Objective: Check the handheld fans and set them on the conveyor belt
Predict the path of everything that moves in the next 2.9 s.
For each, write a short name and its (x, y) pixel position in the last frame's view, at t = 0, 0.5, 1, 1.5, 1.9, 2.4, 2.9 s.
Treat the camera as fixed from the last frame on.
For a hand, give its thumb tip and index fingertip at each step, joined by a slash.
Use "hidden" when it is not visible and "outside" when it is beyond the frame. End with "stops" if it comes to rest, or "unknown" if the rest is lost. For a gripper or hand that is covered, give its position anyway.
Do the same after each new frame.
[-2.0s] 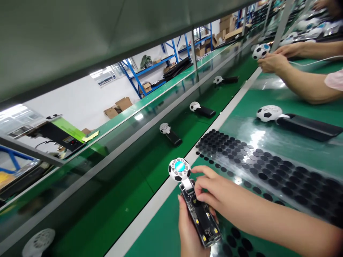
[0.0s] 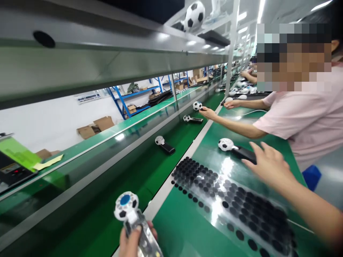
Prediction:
soccer-ball handheld fan: (136, 228) (119, 175) stops
soccer-ball handheld fan: (237, 151) (218, 174) (154, 244) (163, 249) (163, 247) (162, 244) (160, 244)
left hand: (145, 222)/(139, 219) (168, 196)/(164, 190) (148, 230)/(158, 225) (158, 232)/(166, 222) (160, 235)/(164, 222) (157, 238)/(163, 228) (155, 235)/(167, 225)
right hand: (243, 157)/(248, 147) (235, 188)/(231, 174) outside outside (171, 234)/(170, 248) (172, 237)/(172, 250) (173, 238)/(170, 250)

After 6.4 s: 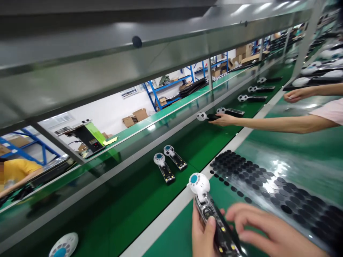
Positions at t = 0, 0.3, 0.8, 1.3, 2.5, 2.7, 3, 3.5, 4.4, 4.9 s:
white and black handheld fan: (211, 213) (210, 208) (213, 205) (214, 205) (199, 210) (196, 211) (187, 205) (168, 163) (204, 139) (204, 139)
white and black handheld fan: (163, 168) (163, 168) (163, 168) (163, 168) (163, 168) (186, 146) (191, 141) (218, 170) (197, 219) (199, 209)
left hand: (210, 214)/(196, 201) (225, 229)/(198, 201) (225, 230)/(199, 200) (226, 231)/(200, 200) unknown
right hand: (236, 233)/(244, 243) (222, 206)/(224, 214) (222, 209)/(221, 217) (224, 212)/(222, 219) (194, 159)/(195, 153) (191, 153)/(193, 149) (195, 149)/(197, 148) (219, 169)/(208, 179) outside (208, 211)/(212, 220)

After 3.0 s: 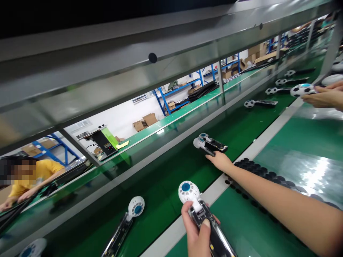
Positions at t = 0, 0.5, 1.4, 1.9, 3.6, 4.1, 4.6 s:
white and black handheld fan: (203, 217) (180, 169) (221, 147) stops
white and black handheld fan: (204, 147) (241, 185) (217, 236) (218, 225) (156, 209) (163, 192) (163, 192)
white and black handheld fan: (125, 225) (125, 225) (125, 225) (125, 225) (125, 225) (188, 180) (200, 222)
left hand: (205, 213)/(189, 202) (184, 165)/(180, 161) (201, 221)/(228, 234) (214, 222)/(221, 215) (156, 198)/(156, 196) (176, 176)/(174, 172) (186, 205)/(193, 207)
right hand: (207, 154)/(209, 153) (236, 178)/(223, 188) outside (225, 225)/(231, 236) outside unknown

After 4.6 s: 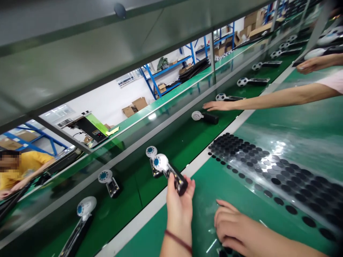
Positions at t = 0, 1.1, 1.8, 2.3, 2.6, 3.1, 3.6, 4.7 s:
white and black handheld fan: (170, 173) (191, 190) (191, 190) (189, 190) (191, 190) (196, 193) (200, 201) hidden
left hand: (174, 175)/(179, 176) (212, 209)/(192, 196) (213, 209)/(193, 195) (211, 205)/(194, 196) (209, 203)/(195, 196) (217, 211)/(195, 196) (200, 200)/(200, 192) unknown
right hand: (222, 238)/(223, 247) (204, 191)/(200, 189) (204, 193)/(200, 193) (202, 191)/(199, 198) (201, 190)/(187, 181) (199, 200)/(191, 185) (206, 192)/(197, 183) (177, 164)/(175, 157)

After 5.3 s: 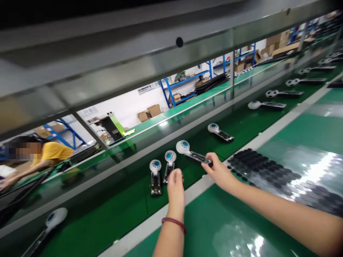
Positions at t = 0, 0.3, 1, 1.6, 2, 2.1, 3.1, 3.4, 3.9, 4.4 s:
white and black handheld fan: (193, 153) (224, 200) (224, 202) (230, 196) (230, 194) (230, 195) (207, 189) (177, 161) (235, 129) (235, 129)
white and black handheld fan: (169, 166) (169, 166) (169, 166) (169, 166) (169, 166) (169, 166) (202, 141) (208, 150) (224, 206) hidden
left hand: (177, 170)/(181, 169) (208, 186)/(223, 193) (210, 199)/(215, 197) (214, 200)/(214, 193) (215, 200)/(216, 193) (215, 201)/(216, 194) (207, 195)/(200, 191) (175, 160)/(174, 159) (211, 193)/(219, 198) unknown
right hand: (202, 165)/(201, 160) outside/(252, 238) outside (229, 203)/(233, 210) (230, 204)/(233, 211) (230, 205)/(232, 211) (196, 150)/(198, 145) (210, 165)/(209, 157) (263, 242)/(248, 225) outside

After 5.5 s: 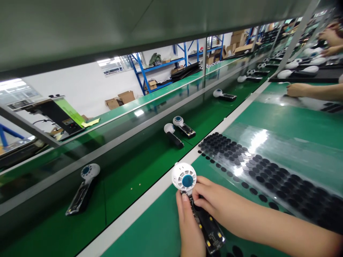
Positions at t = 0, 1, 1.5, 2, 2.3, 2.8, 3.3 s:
white and black handheld fan: (196, 206) (198, 202) (177, 193) (172, 138) stops
white and black handheld fan: (83, 188) (83, 188) (83, 188) (116, 167) (127, 162) (196, 186) (197, 186)
left hand: (182, 192)/(185, 184) (189, 192)/(187, 187) (177, 186)/(171, 181) (135, 142)/(131, 140) (129, 159)/(132, 161) (214, 207)/(191, 192) (210, 210)/(189, 195)
right hand: (199, 198)/(201, 207) (200, 200)/(198, 200) (221, 248)/(210, 248) unknown

